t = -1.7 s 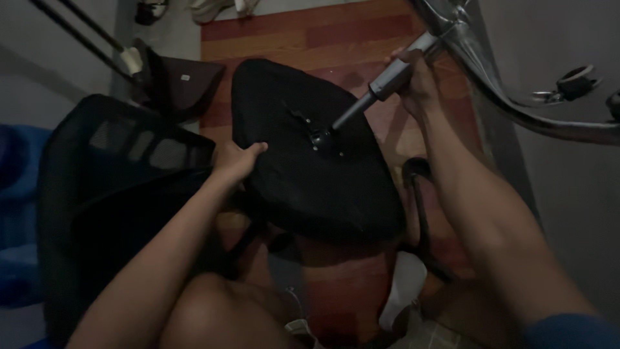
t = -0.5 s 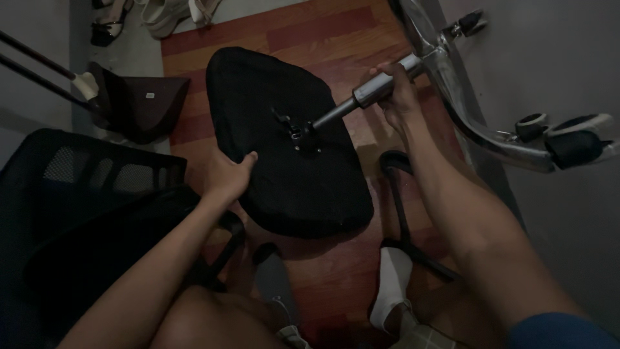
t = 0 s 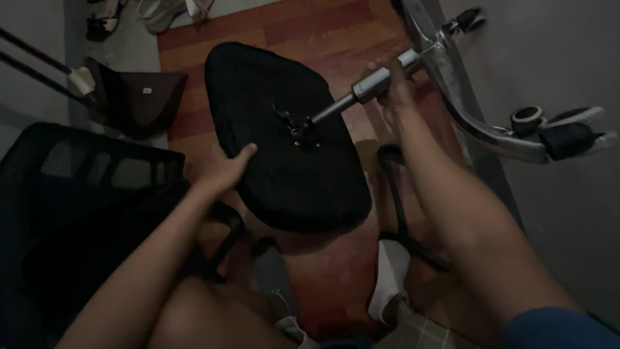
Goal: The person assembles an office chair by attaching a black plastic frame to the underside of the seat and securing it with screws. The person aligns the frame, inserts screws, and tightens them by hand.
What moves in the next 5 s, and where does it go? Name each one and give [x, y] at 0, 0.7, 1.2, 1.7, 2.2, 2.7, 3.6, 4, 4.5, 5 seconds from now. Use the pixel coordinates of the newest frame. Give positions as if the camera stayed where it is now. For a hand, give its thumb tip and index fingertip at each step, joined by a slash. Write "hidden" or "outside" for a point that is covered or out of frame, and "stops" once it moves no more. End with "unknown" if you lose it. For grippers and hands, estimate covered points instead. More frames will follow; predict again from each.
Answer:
black chair seat with chrome wheeled base: [289, 136] [292, 152] [285, 153] [282, 165] [268, 242] [268, 242] [268, 242] [268, 242] [269, 188] [273, 178]
black plastic loop armrest frame: [403, 211] [403, 211] [439, 208] [416, 206] [437, 299] outside [272, 229] [270, 236] [279, 245] [279, 242]
left hand: [253, 147]/[221, 148] [263, 134]/[236, 109] [340, 197]/[341, 171] [334, 183]/[336, 162] [347, 203]/[366, 152] [315, 240]/[292, 174] [241, 177]/[214, 138] [255, 186]/[228, 154] [244, 160]/[198, 152] [241, 158]/[198, 136]
right hand: [385, 61]/[380, 66] [397, 106]/[408, 89] [379, 195]/[389, 181] [391, 186]/[397, 169] [444, 257]/[447, 228] [413, 269]/[423, 251] [328, 190]/[338, 191] [323, 214]/[337, 206] [322, 219]/[338, 208] [317, 208]/[336, 202]

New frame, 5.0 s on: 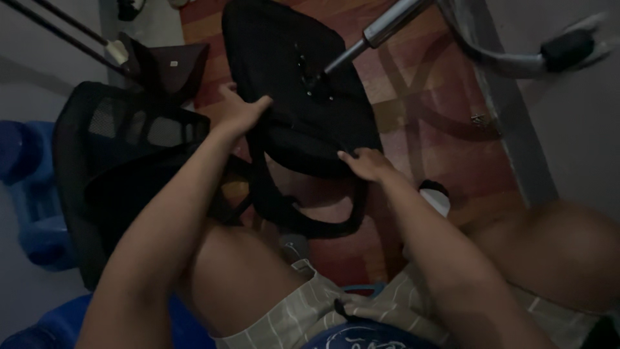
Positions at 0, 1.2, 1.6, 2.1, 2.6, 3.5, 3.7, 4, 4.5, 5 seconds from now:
black chair seat with chrome wheeled base: [302, 87] [290, 67] [298, 68] [304, 71] [299, 73] [289, 74] [285, 75] [283, 78] [292, 73] [287, 62]
black plastic loop armrest frame: [306, 173] [302, 167] [298, 162] [294, 159] [300, 167] [300, 166] [299, 165] [296, 154] [290, 150] [284, 137]
left hand: [271, 99]/[231, 83] [259, 88]/[225, 76] [272, 90]/[227, 76] [268, 83]/[229, 83] [271, 99]/[229, 83] [285, 111]/[232, 73] [286, 115]/[233, 65] [280, 116]/[236, 66] [274, 114]/[235, 66] [267, 103]/[234, 50]
right hand: [340, 152]/[359, 150] [341, 134]/[348, 130] [335, 149]/[347, 152] [331, 146]/[343, 148] [336, 150]/[347, 154] [335, 152]/[352, 148] [335, 150]/[352, 145] [335, 148]/[348, 148] [381, 41]/[393, 49] [395, 17]/[414, 17]

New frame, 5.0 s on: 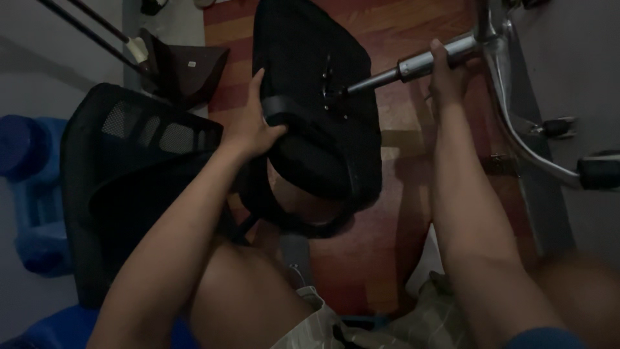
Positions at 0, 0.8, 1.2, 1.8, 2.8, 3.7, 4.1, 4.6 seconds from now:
black chair seat with chrome wheeled base: [320, 97] [306, 90] [307, 89] [307, 91] [304, 86] [314, 86] [324, 92] [324, 92]
black plastic loop armrest frame: [300, 167] [294, 144] [294, 143] [295, 147] [307, 145] [297, 152] stops
left hand: [286, 129]/[257, 66] [281, 113]/[276, 62] [281, 114]/[277, 60] [291, 120]/[290, 57] [299, 124]/[302, 53] [298, 134]/[285, 62] [302, 128]/[303, 84] [304, 126]/[317, 94]
right hand: [436, 46]/[454, 46] [420, 62]/[425, 68] [421, 62]/[420, 72] [427, 65]/[424, 75] [419, 72]/[417, 83] [330, 141]/[336, 129] [326, 144]/[327, 135] [321, 144]/[325, 121]

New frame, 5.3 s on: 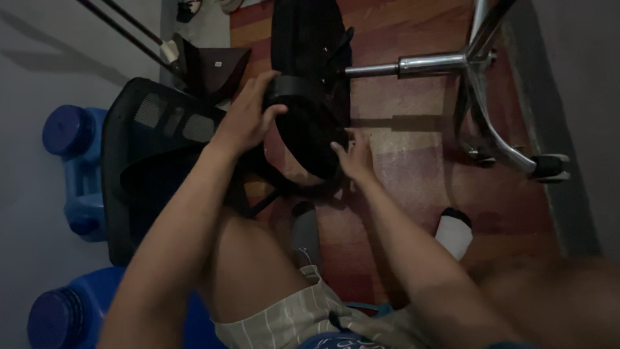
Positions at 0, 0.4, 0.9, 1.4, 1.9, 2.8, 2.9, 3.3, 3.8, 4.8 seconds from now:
black plastic loop armrest frame: [298, 136] [296, 135] [295, 131] [296, 124] [294, 124] [303, 131] [303, 128] [306, 122] [306, 117] [299, 116]
left hand: [286, 107]/[276, 71] [284, 104]/[286, 61] [286, 99]/[285, 62] [284, 89]/[280, 55] [285, 91]/[248, 78] [296, 92]/[282, 61] [302, 98]/[289, 61] [302, 80]/[288, 53] [301, 66]/[293, 40] [301, 79]/[300, 57]
right hand: [333, 143]/[346, 124] [336, 157]/[344, 147] [338, 154]/[339, 143] [333, 153]/[335, 149] [334, 151]/[334, 155] [319, 116]/[325, 95] [319, 117]/[326, 96] [320, 108]/[325, 91] [325, 97]/[331, 84] [316, 109]/[321, 94]

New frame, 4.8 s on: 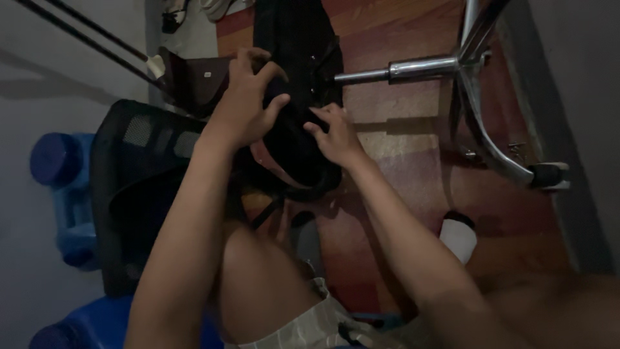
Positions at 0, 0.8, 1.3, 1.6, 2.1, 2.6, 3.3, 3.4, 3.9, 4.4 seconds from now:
black plastic loop armrest frame: [287, 138] [229, 213] stops
small metal screw: hidden hidden hidden hidden hidden [524, 158] [553, 152] [581, 141] [469, 86] [322, 75]
left hand: [286, 100]/[282, 78] [355, 102]/[351, 74] [509, 161]/[538, 136] [512, 168]/[542, 143] [518, 159]/[551, 137] [516, 156]/[539, 138] [538, 155]/[552, 135] [559, 154]/[567, 134] [460, 99]/[467, 89] [317, 87]/[300, 68]
right hand: [307, 126]/[311, 108] [379, 67]/[366, 47] [597, 139]/[578, 130] [544, 152]/[544, 143] [513, 152]/[519, 138] [526, 160]/[528, 157] [555, 162]/[552, 165] [581, 156]/[578, 157] [475, 119]/[494, 95] [330, 72]/[333, 69]

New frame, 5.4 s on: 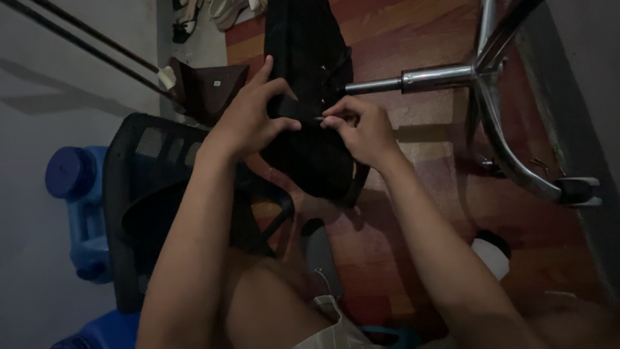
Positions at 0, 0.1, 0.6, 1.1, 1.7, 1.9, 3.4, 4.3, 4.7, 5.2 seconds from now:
black plastic loop armrest frame: [312, 150] [309, 151] [293, 157] [283, 162] [279, 164] [273, 165] [258, 183] [286, 167] [297, 159] [298, 159]
small metal screw: [320, 118] [318, 118] [312, 117] [308, 111] [311, 103] [312, 98] [294, 130] [312, 108] hidden hidden
left hand: [295, 130]/[290, 104] [293, 128]/[289, 102] [290, 127]/[282, 99] [292, 122]/[282, 99] [297, 93]/[281, 90] [292, 71]/[288, 78] [258, 101]/[254, 104] [284, 79]/[278, 94] [295, 82]/[290, 95] [311, 84]/[291, 89]
right hand: [326, 121]/[325, 118] [325, 123]/[325, 119] [317, 123]/[318, 118] [312, 111]/[314, 113] [314, 105]/[313, 102] [317, 101]/[313, 98] [294, 136]/[284, 102] [308, 121]/[309, 111] [315, 121]/[314, 114] [316, 123]/[315, 110]

